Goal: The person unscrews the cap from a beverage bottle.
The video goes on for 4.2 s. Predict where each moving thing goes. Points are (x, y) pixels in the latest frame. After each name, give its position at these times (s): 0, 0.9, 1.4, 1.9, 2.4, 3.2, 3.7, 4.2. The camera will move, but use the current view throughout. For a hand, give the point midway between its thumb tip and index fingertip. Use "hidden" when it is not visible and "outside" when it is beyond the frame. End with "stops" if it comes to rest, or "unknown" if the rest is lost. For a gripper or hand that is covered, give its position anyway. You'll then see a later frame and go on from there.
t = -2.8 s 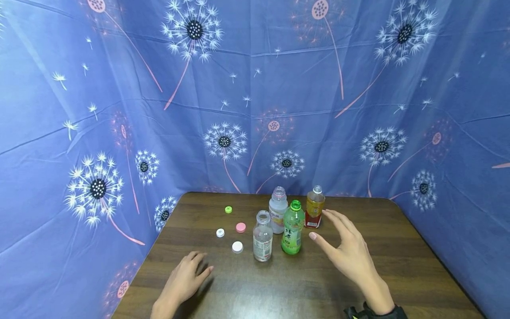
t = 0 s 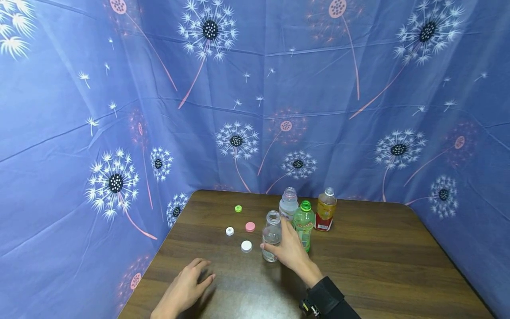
clear plastic bottle: (271, 237) (281, 241) (295, 251) (300, 267) (302, 275) (307, 277) stops
left hand: (212, 273) (221, 275) (230, 275) (239, 269) (246, 263) (255, 251) stops
right hand: (271, 232) (280, 236) (294, 247) (298, 264) (299, 272) (305, 272) (306, 273) (309, 273)

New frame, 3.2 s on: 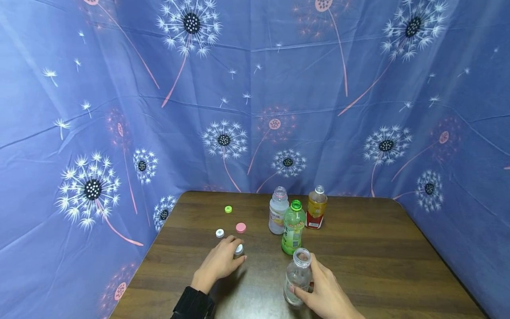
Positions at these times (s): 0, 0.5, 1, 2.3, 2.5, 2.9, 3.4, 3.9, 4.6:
large white bottle cap: (239, 249) (240, 248) (242, 249) (269, 241) (277, 240) (288, 235) (301, 244) (304, 251) (305, 253)
left hand: (246, 253) (244, 252) (245, 254) (274, 243) (282, 243) (299, 242) (312, 254) (314, 260) (312, 265)

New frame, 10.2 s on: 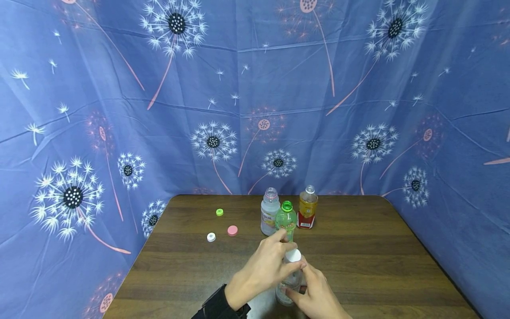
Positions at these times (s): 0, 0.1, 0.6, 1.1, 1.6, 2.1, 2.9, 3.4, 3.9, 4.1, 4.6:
clear plastic bottle: (290, 282) (290, 281) (288, 278) (291, 276) (302, 264) (318, 241) (331, 223) (338, 215) (343, 214) stops
large white bottle cap: (293, 255) (293, 255) (292, 253) (295, 253) (308, 241) (327, 220) (339, 203) (344, 196) (349, 194) (351, 194) (354, 193)
left hand: (304, 261) (304, 261) (296, 258) (266, 253) (241, 255) (226, 256) (218, 261) (215, 263) (209, 265) (205, 264) (201, 263)
right hand: (287, 277) (287, 277) (288, 275) (290, 273) (302, 261) (321, 240) (337, 220) (344, 212) (348, 210) stops

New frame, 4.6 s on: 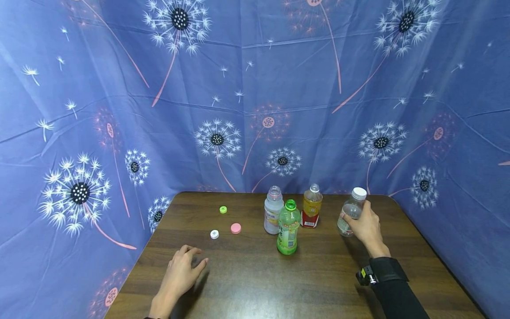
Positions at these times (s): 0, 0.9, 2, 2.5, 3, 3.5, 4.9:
green tea bottle: (288, 228) (288, 228) (288, 228) (288, 228) (288, 228) (293, 231) (281, 270)
left hand: (204, 260) (200, 257) (201, 258) (204, 258) (206, 257) (213, 258) (239, 254)
right hand: (357, 209) (372, 202) (298, 218) (290, 219) (292, 220) (295, 223) (281, 263)

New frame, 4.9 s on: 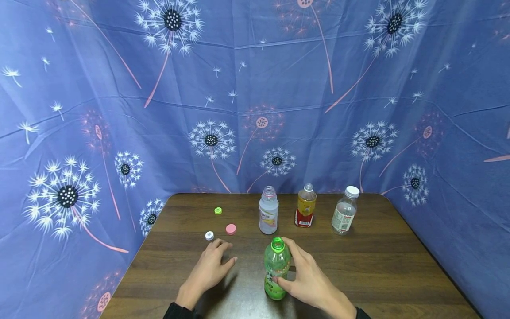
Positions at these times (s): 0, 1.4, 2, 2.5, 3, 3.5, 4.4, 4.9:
green bottle cap: (218, 211) hidden hidden hidden hidden hidden hidden (227, 203)
left hand: (234, 255) (237, 213) (231, 203) (226, 210) (223, 213) (222, 215) (223, 209) (229, 207)

